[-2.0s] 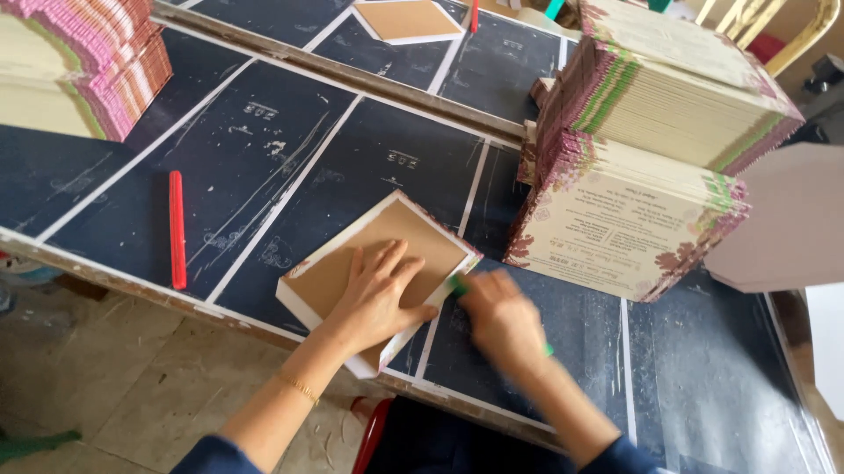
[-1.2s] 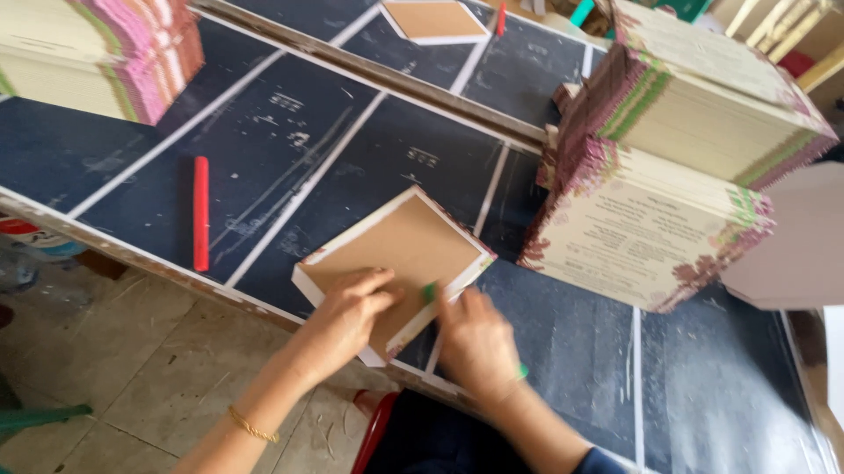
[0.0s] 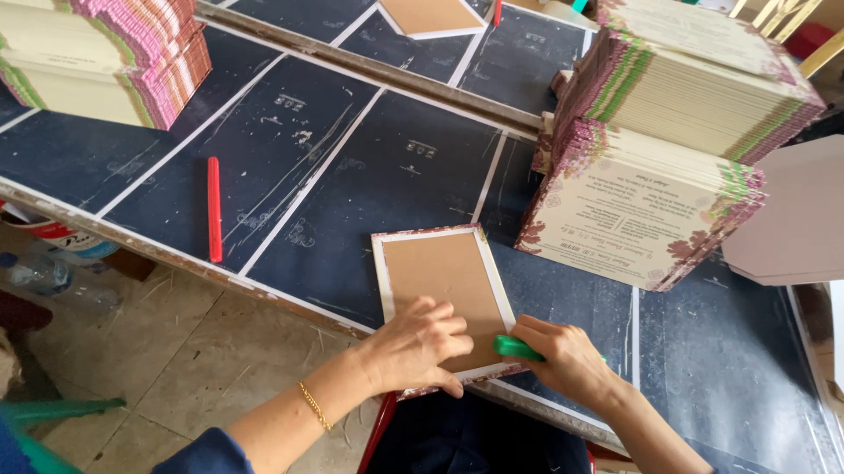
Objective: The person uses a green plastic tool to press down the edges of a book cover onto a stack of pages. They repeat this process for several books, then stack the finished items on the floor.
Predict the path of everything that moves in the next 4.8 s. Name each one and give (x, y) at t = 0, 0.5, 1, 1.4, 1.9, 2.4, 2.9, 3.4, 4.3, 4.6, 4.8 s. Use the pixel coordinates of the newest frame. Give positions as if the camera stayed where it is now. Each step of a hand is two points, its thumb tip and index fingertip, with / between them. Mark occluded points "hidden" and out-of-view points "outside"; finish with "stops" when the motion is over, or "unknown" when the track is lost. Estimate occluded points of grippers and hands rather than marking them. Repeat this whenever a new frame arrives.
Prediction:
green plastic tool: (545, 354) (528, 324) (519, 348) (516, 350) (585, 328) (660, 305) (648, 312) (795, 327) stops
floral cover with brown cardboard backing: (442, 305) (428, 265) (429, 265) (427, 267) (438, 289) (454, 301) (468, 316) (614, 214) (644, 263) (652, 261) (594, 301)
stack of floral covers: (638, 208) (638, 208) (638, 208) (638, 208) (638, 208) (638, 208) (638, 208) (651, 190) (636, 234) (646, 225) (596, 271)
left hand: (459, 400)/(449, 357) (465, 325)/(463, 280) (430, 337)/(436, 298) (414, 306)/(434, 299) (446, 347)/(450, 369) (376, 270)/(378, 272) (398, 287)/(389, 289) (586, 208)/(555, 162) (582, 239)/(519, 150) (580, 261)/(506, 159) (542, 302)/(533, 266)
right hand: (505, 353)/(519, 350) (496, 315)/(489, 289) (496, 330)/(493, 297) (491, 333)/(484, 298) unknown

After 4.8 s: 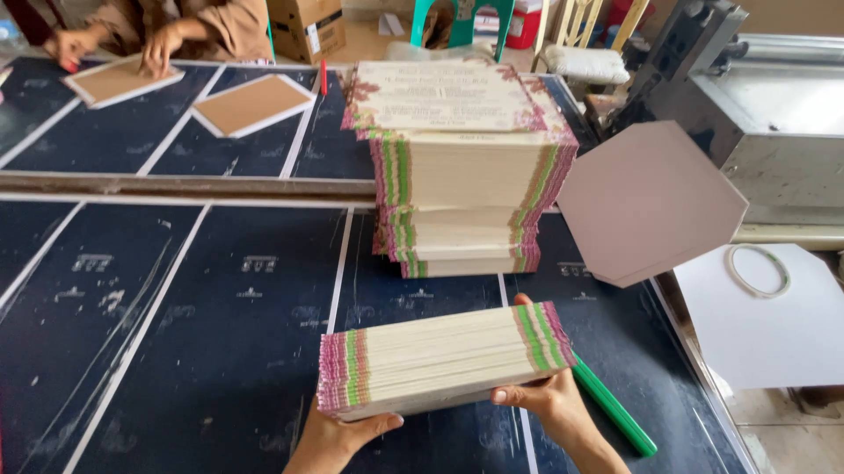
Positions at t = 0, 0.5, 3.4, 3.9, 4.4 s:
floral cover with brown cardboard backing: (448, 399) (469, 443) hidden hidden hidden
stack of floral covers: (446, 359) (476, 397) outside outside outside
left hand: (399, 420)/(387, 371) (453, 435)/(440, 350) unknown
right hand: (494, 394)/(520, 299) outside/(486, 388) outside outside outside

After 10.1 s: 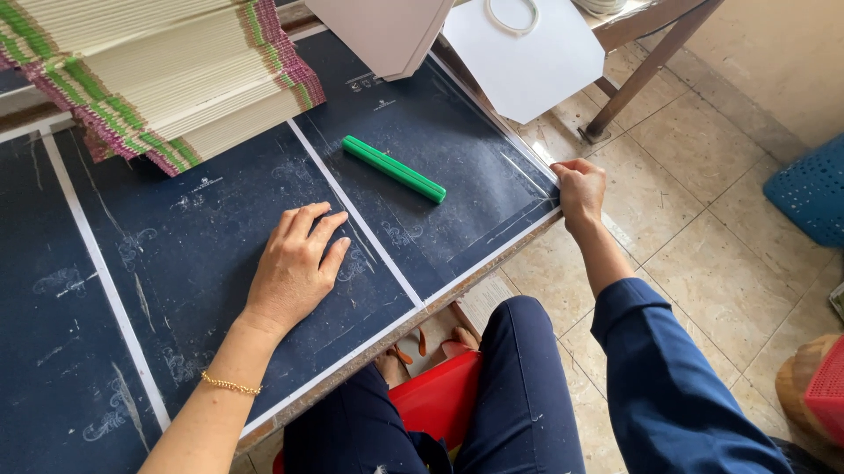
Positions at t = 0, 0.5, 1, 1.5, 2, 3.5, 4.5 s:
thick stack of floral covers: (125, 24) (125, 24) (125, 24) (125, 24) outside (234, 247) (274, 223)
left hand: (346, 240)/(344, 220) (347, 238)/(345, 219) (278, 206)/(291, 191) outside outside (54, 429)/outside (191, 346)/outside
right hand: (552, 169)/(549, 164) (552, 170)/(549, 166) (560, 161)/(567, 151) outside outside (312, 283)/(288, 248) (324, 291)/(297, 199)

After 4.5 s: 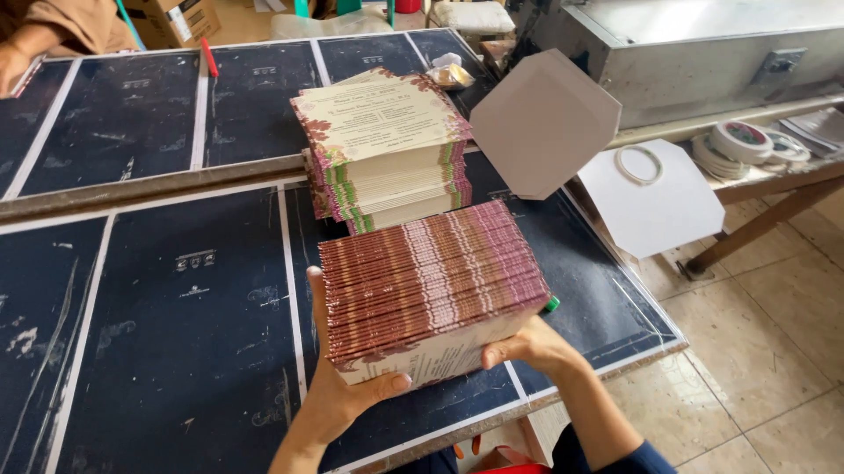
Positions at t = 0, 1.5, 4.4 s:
thick stack of floral covers: (430, 292) outside (599, 413)
left hand: (407, 373)/(309, 271) outside/(664, 395) (460, 296)/(462, 270)

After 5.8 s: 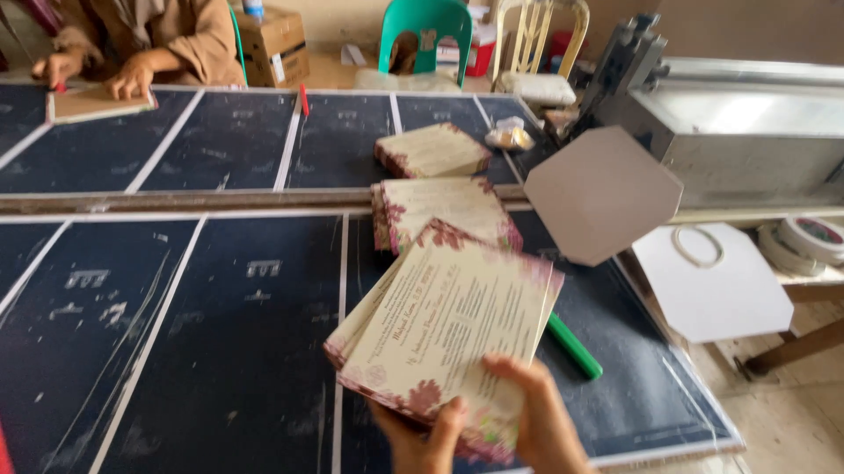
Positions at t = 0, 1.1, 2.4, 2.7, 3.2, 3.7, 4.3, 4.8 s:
stack of floral covers: (446, 336) (478, 390) outside outside outside outside hidden hidden
short stack of floral covers: (442, 211) (442, 211) (442, 211) (442, 211) (442, 211) (442, 211) (456, 223) (410, 284)
left hand: (460, 402)/(380, 371) (394, 434)/(393, 382) (618, 473)/(657, 409) (656, 470)/(643, 404) outside/(657, 407) (409, 253)/(387, 235) (428, 221)/(396, 224) (359, 282)/(357, 249)
right hand: (489, 359)/(469, 336) outside/(564, 387) outside outside outside (697, 350)/(704, 320) (507, 203)/(517, 224) (478, 289)/(476, 260)

